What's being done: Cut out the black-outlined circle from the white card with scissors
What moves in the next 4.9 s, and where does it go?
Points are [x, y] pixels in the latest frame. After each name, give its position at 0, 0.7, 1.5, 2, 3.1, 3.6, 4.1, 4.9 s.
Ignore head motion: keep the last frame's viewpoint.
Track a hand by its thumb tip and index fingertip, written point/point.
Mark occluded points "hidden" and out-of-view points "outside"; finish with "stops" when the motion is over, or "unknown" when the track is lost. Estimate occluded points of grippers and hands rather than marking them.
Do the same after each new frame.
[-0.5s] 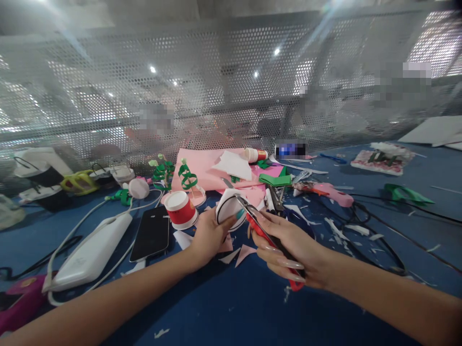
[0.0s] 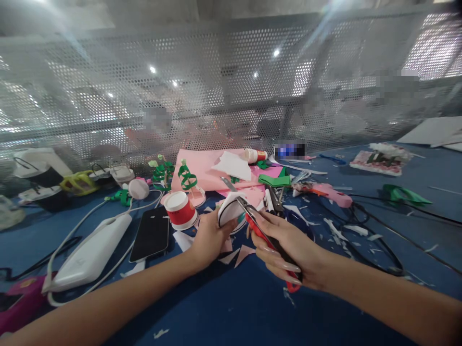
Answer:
left hand: [238, 220]/[237, 219] [241, 218]/[239, 212] [239, 214]/[235, 210] [242, 222]/[242, 214] [241, 218]/[237, 209] [233, 213]/[230, 203] [233, 211]/[230, 204] [236, 218]/[234, 208]

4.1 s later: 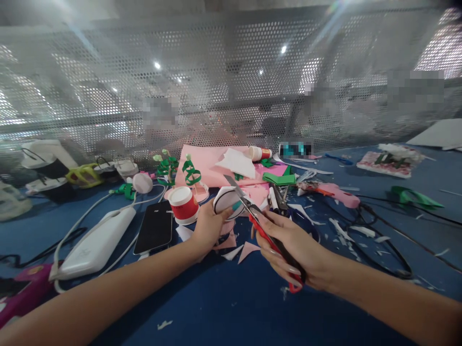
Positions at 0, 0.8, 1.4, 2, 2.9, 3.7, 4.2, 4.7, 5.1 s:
right hand: [254, 216]/[263, 233] [255, 216]/[262, 231] [258, 209]/[272, 238] [258, 214]/[271, 238] [258, 214]/[270, 234] [257, 218]/[263, 231] stops

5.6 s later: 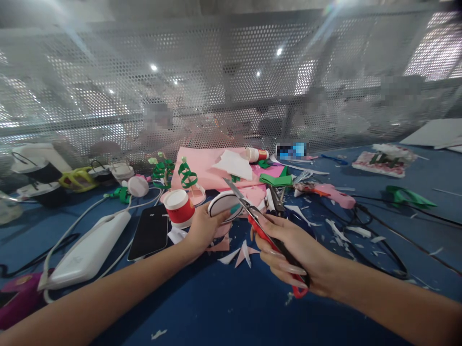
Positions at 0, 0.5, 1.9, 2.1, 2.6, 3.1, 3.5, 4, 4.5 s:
red and black scissors: [262, 229] [260, 226] [259, 231] [259, 232] [260, 232] [258, 229] [256, 231] [254, 238] [259, 228]
white card with black-outlined circle: [224, 206] [227, 207] [224, 207] [226, 208] [225, 209] [228, 209] [223, 205] [230, 220] [225, 207]
left hand: [234, 210]/[231, 203] [237, 213]/[235, 204] [236, 213]/[231, 205] [237, 215]/[232, 205] [237, 215]/[235, 205] [238, 215]/[236, 207] [233, 211]/[230, 204] [244, 226]/[246, 224] [234, 210]/[231, 205]
right hand: [255, 219]/[264, 234] [254, 221]/[257, 231] [252, 223]/[257, 235] [252, 224]/[257, 238] [251, 223]/[259, 238] [250, 222]/[254, 233] [248, 224]/[251, 235] [246, 230]/[246, 239] [252, 222]/[259, 236]

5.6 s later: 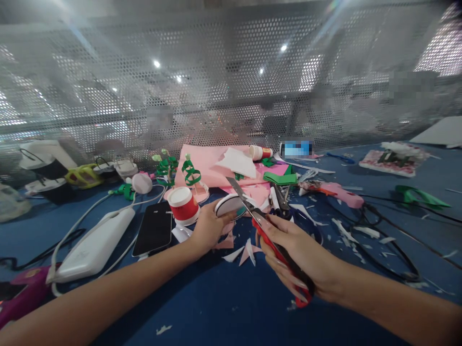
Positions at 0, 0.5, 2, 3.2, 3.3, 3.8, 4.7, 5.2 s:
red and black scissors: [265, 231] [263, 233] [262, 230] [262, 232] [266, 227] [269, 220] [268, 224] [265, 231]
left hand: [241, 211]/[239, 203] [238, 208]/[235, 202] [240, 211]/[239, 207] [241, 212]/[237, 206] [240, 210]/[234, 203] [240, 212]/[230, 200] [238, 209]/[226, 197] [237, 208]/[233, 202]
right hand: [256, 223]/[260, 235] [255, 226]/[257, 237] [255, 222]/[261, 238] [256, 222]/[261, 236] [260, 218]/[266, 234] [264, 213]/[269, 233] [262, 215]/[267, 229] [258, 222]/[269, 249]

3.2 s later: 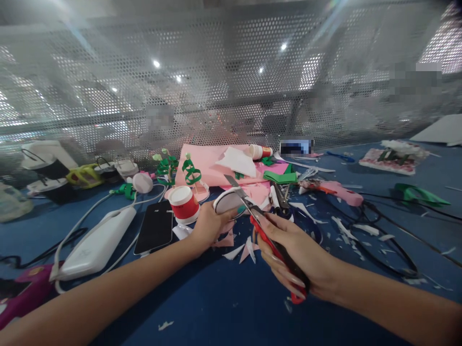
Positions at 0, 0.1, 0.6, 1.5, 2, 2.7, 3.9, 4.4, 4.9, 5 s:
red and black scissors: [262, 229] [266, 225] [268, 218] [267, 221] [264, 228] [266, 226] [268, 229] [264, 227] [263, 235] [264, 231]
left hand: [241, 210]/[237, 205] [240, 208]/[234, 202] [240, 210]/[230, 198] [238, 208]/[226, 196] [237, 207]/[233, 201] [239, 210]/[232, 198] [236, 211]/[230, 206] stops
right hand: [256, 220]/[261, 234] [260, 216]/[265, 231] [264, 211]/[268, 230] [262, 213]/[267, 227] [258, 219]/[269, 245] [260, 215]/[269, 238] [259, 219]/[269, 242] [259, 222]/[263, 235] [254, 226]/[260, 240] [257, 223]/[261, 234]

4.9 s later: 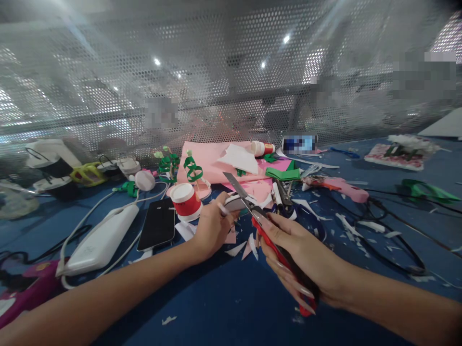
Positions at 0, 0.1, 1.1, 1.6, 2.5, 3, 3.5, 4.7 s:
red and black scissors: [265, 232] [265, 227] [265, 228] [264, 232] [265, 233] [266, 226] [267, 223] [269, 221]
right hand: [256, 222]/[262, 236] [258, 219]/[263, 231] [257, 220]/[262, 235] [255, 225]/[261, 238] [257, 223]/[261, 239] [261, 217]/[269, 242] [262, 213]/[271, 233] [261, 211]/[271, 230]

